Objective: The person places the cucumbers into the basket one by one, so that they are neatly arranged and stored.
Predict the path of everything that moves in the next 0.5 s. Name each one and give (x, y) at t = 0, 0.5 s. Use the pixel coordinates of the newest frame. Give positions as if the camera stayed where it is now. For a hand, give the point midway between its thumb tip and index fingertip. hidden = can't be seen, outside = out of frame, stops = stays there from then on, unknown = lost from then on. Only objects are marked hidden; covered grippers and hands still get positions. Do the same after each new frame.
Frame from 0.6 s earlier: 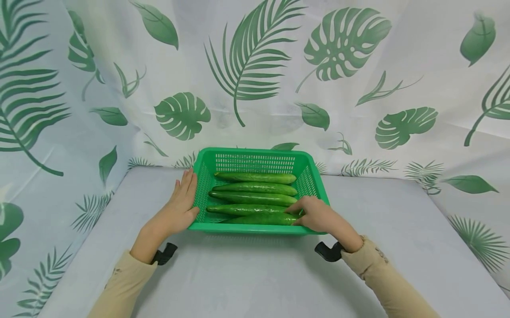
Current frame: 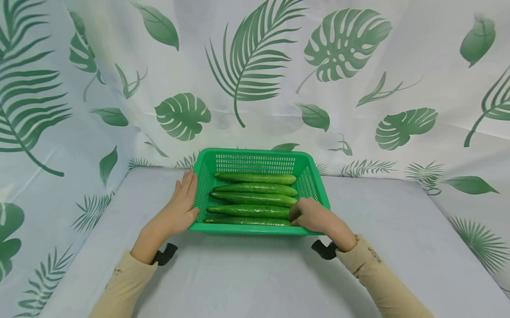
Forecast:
right hand: (296, 222) (312, 199)

